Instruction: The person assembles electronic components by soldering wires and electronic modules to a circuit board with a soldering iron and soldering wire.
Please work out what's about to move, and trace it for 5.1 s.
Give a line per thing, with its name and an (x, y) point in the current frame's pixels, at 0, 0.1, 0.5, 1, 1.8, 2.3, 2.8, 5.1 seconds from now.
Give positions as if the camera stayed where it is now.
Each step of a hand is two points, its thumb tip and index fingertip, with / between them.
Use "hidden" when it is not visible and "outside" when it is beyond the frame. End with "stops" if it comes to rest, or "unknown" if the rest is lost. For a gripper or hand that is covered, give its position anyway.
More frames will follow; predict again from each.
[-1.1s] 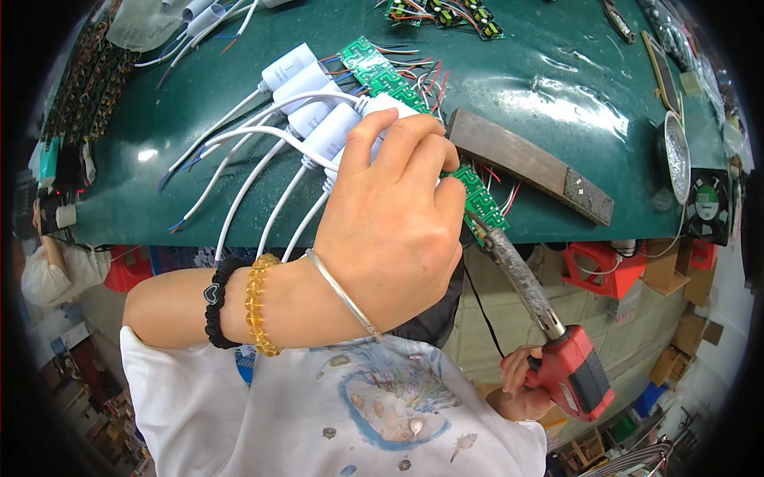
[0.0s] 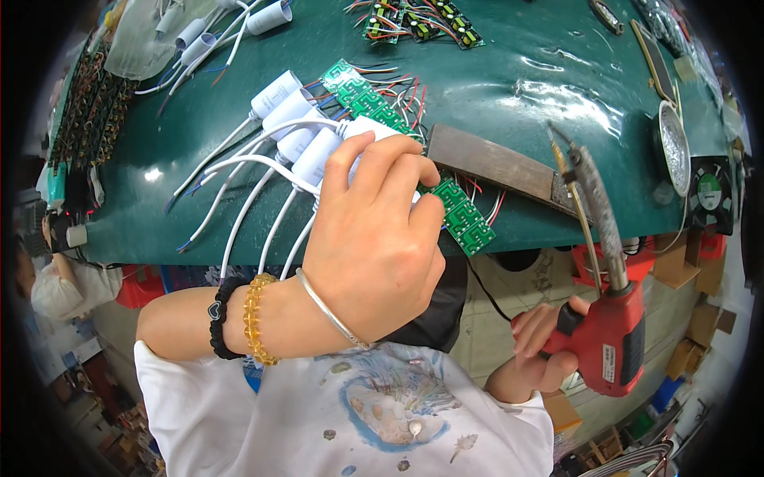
red soldering gun: (611, 328) (617, 315) (610, 273) (589, 260) (577, 265) (583, 274) (585, 349) (575, 376)
white cylindrical socket with cable: (270, 17) (270, 17) (270, 17) (270, 17) outside (405, 305) hidden hidden
left hand: (414, 236)/(420, 224) (412, 238)/(418, 226) (414, 238)/(420, 226) (434, 243)/(425, 212) outside (400, 322)/(417, 292) (426, 253)/(438, 247) unknown
right hand: (571, 366)/(573, 291) (581, 346)/(580, 270) (562, 305)/(567, 219) (541, 276)/(538, 239) (526, 270)/(555, 221) (526, 272)/(560, 221) (536, 377)/(555, 294) (547, 428)/(539, 352)

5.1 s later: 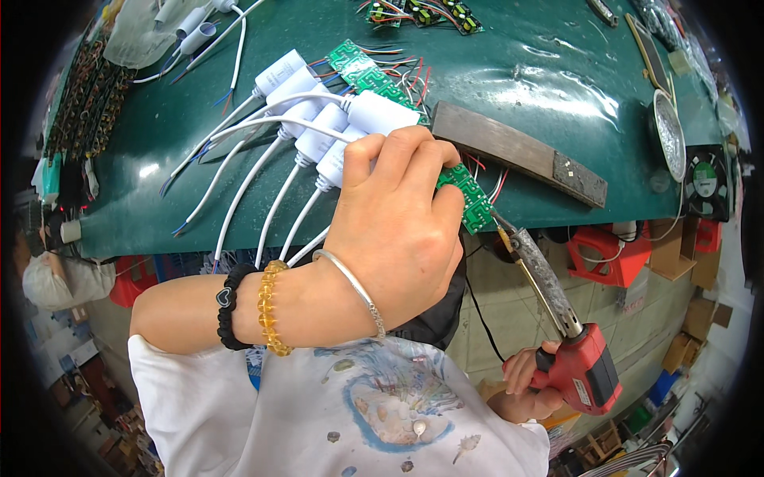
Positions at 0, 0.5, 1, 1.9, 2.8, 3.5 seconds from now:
red soldering gun: (581, 360) (583, 360) (575, 359) (603, 348) (508, 148) (552, 120)
right hand: (555, 414)/(544, 337) (559, 411)/(547, 336) (557, 414)/(535, 346) (564, 361)/(551, 324) (549, 191)/(558, 130) (551, 159)/(585, 125)

